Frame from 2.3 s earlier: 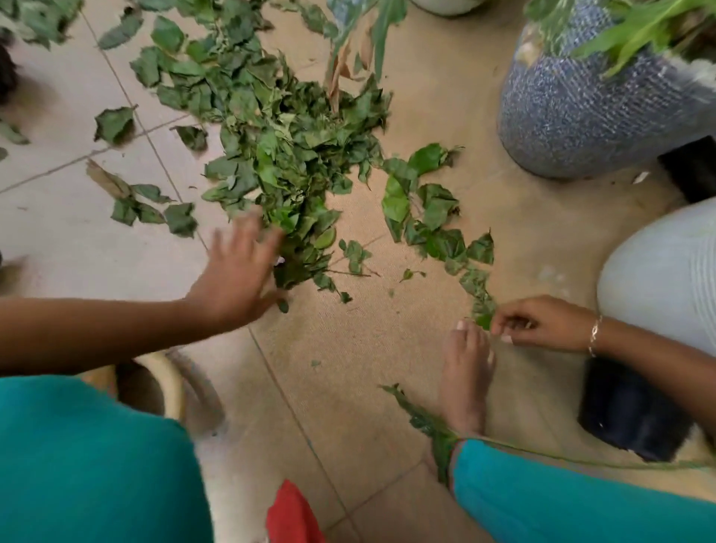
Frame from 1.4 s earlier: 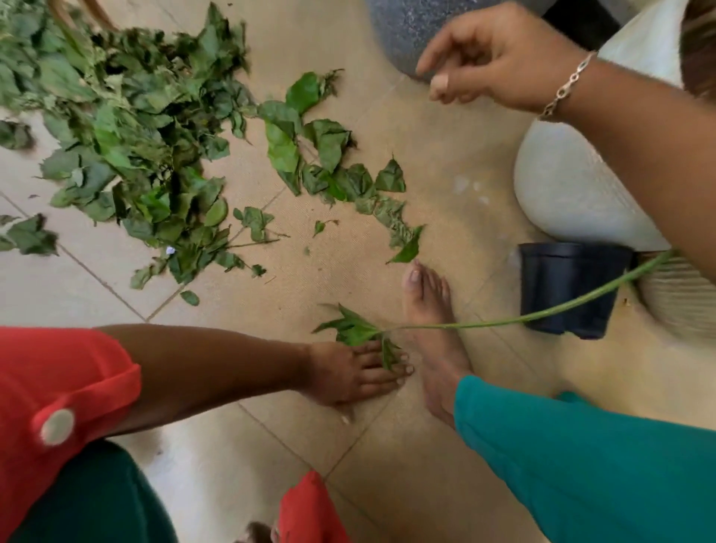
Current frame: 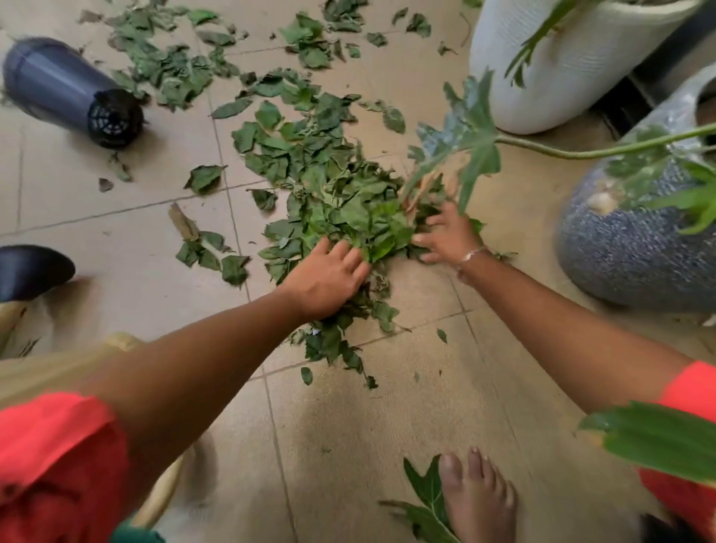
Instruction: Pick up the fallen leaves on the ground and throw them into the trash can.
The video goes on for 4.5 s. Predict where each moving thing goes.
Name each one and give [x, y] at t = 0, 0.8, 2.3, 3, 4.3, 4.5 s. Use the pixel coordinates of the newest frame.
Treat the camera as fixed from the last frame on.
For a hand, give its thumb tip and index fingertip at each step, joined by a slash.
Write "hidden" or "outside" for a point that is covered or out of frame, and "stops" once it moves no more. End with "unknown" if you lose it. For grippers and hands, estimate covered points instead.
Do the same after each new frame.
pile of green leaves: [341, 202] [341, 204] [311, 154] [313, 162] stops
left hand: [355, 274]/[366, 253] [306, 321]/[326, 290] [310, 255]/[245, 236] [326, 263]/[245, 233] stops
right hand: [415, 240]/[427, 200] [358, 337]/[326, 322] [471, 280]/[433, 266] [431, 485]/[432, 468] [406, 368]/[403, 368] [430, 487]/[422, 488]

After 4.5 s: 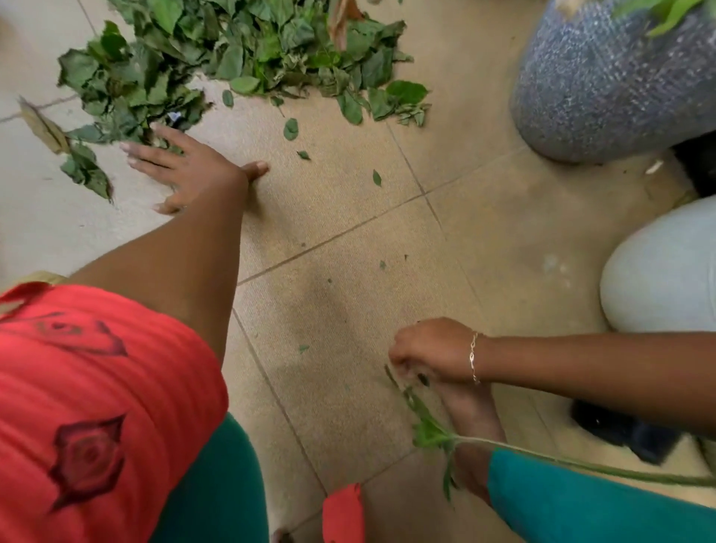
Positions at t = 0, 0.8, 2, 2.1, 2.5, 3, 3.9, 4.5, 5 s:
pile of green leaves: [229, 50] [229, 50] [229, 50] [235, 40] [224, 34] [208, 47] outside outside outside
left hand: [270, 160]/[157, 130] [267, 160]/[155, 130] [270, 166]/[152, 105] [259, 168]/[154, 90] [156, 48]/outside [167, 139]/[72, 152] [98, 54]/[69, 57] [122, 84]/[123, 88] [69, 138]/[70, 134]
right hand: [407, 359]/[400, 363] [391, 287]/[392, 286] unknown

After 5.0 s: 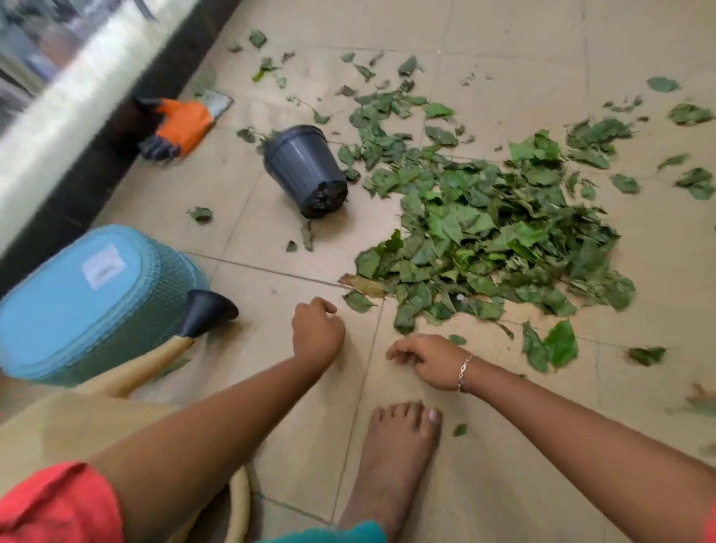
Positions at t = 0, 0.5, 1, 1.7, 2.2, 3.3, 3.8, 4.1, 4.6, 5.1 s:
pile of green leaves: [492, 230] [492, 230] [492, 230] [492, 230] [492, 230] [492, 230] [491, 231] [487, 225] [512, 214] [546, 179]
beige watering can with black nozzle: [78, 437] [78, 437] outside outside outside outside hidden hidden hidden hidden
left hand: [328, 318]/[330, 309] [279, 323]/[286, 301] [192, 416]/[187, 396] [241, 330]/[189, 343] [246, 378]/[191, 397] [323, 241]/[315, 230] [281, 223]/[264, 211] [385, 226]/[386, 211] [441, 222]/[425, 211] [449, 189]/[442, 170]
right hand: [421, 355]/[386, 351] [366, 368]/[346, 317] [366, 404]/[346, 318] [365, 403]/[342, 317] [365, 403]/[341, 317] [421, 288]/[398, 249] [410, 316]/[391, 273] [409, 289]/[394, 271] [457, 276]/[448, 263] [462, 311]/[442, 281]

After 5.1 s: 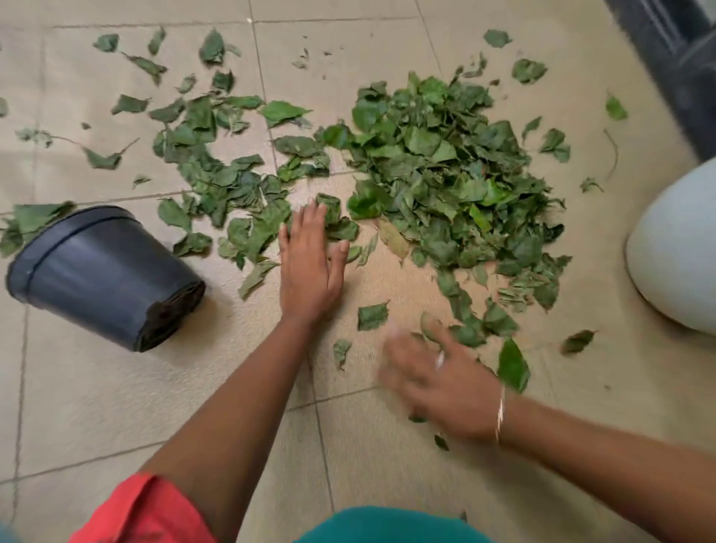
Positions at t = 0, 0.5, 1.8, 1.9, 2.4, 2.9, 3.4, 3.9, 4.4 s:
pile of green leaves: [442, 185] [450, 188] [456, 199] [456, 199] [441, 178] [421, 95] [436, 114] [436, 114] [425, 86]
black plastic flower pot: [103, 278] [103, 278] [103, 278] [103, 278] [103, 278] [103, 278] [103, 278] [103, 278] [133, 299]
left hand: [343, 235]/[321, 202] [335, 234]/[321, 204] [440, 356]/[440, 352] [443, 350]/[437, 342] [393, 269]/[350, 177] [395, 268]/[355, 179] [377, 214]/[383, 173] [329, 231]/[337, 205] [174, 267]/[157, 226]
right hand: [414, 380]/[379, 354] [399, 307]/[366, 290] [482, 541]/outside [466, 428]/[433, 413] [480, 268]/[515, 255] [542, 110]/[526, 93] [481, 312]/[485, 313] [449, 325]/[413, 331] [373, 179]/[354, 181]

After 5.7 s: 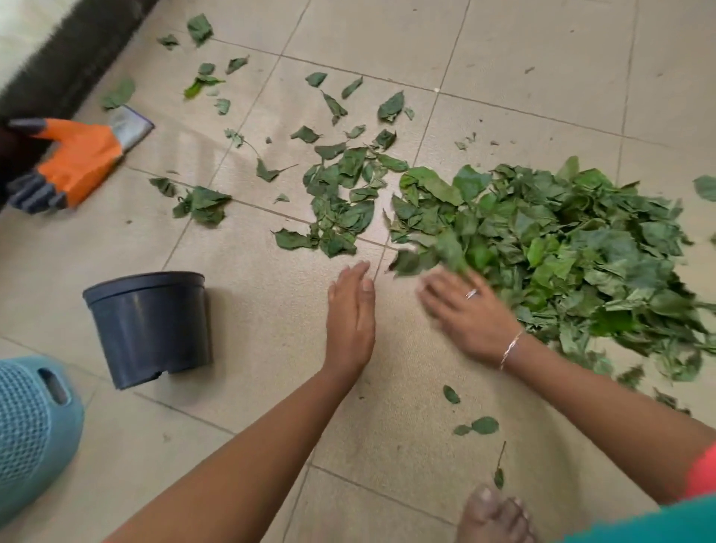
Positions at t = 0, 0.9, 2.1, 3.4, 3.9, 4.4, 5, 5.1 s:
pile of green leaves: [548, 246] [620, 219] stops
left hand: [364, 280]/[367, 260] [347, 256]/[333, 238] [464, 417]/[475, 323] [443, 273]/[429, 202] [360, 208]/[386, 162] [217, 198]/[173, 189] [226, 168]/[208, 168] [234, 153]/[224, 152]
right hand: [429, 316]/[424, 285] [377, 393]/[358, 350] [488, 405]/[471, 393] [470, 262]/[461, 207] [497, 253]/[459, 208] [277, 261]/[248, 245] [283, 185]/[249, 157] [277, 184]/[241, 158]

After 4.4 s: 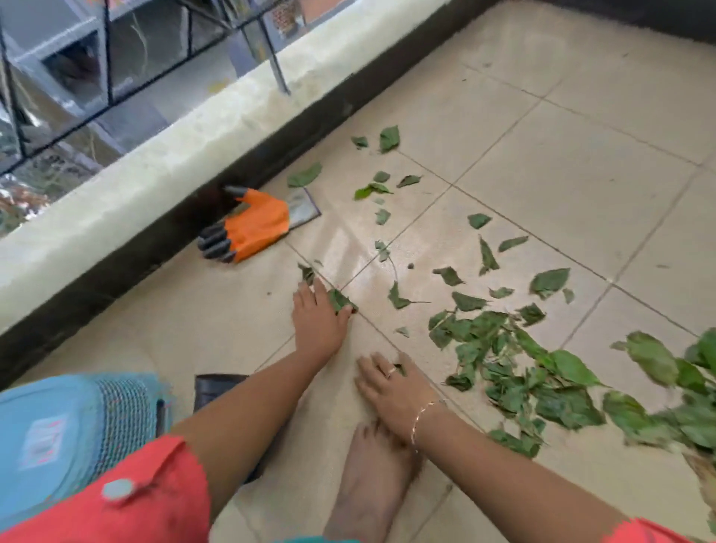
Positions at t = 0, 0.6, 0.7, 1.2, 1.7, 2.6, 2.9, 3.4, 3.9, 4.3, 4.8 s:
pile of green leaves: [671, 397] [671, 397] [671, 397] [671, 397] [671, 397] [671, 397] [671, 397] outside outside outside outside
left hand: [346, 305]/[314, 280] [366, 286]/[349, 271] [380, 286]/[370, 270] [324, 243]/[294, 189] [317, 250]/[294, 198] [317, 248]/[292, 195] [365, 251]/[342, 212] [378, 334]/[358, 295] [436, 369]/[442, 319] [469, 275]/[461, 236] [567, 280]/[547, 244]
right hand: [377, 400]/[356, 367] [412, 333]/[391, 290] [407, 330]/[384, 289] [397, 245]/[367, 223] [331, 180]/[319, 173] [407, 216]/[385, 196] [402, 225]/[366, 205] [496, 356]/[447, 317] [548, 389]/[534, 339] [471, 452]/[452, 407] [594, 434]/[592, 407]

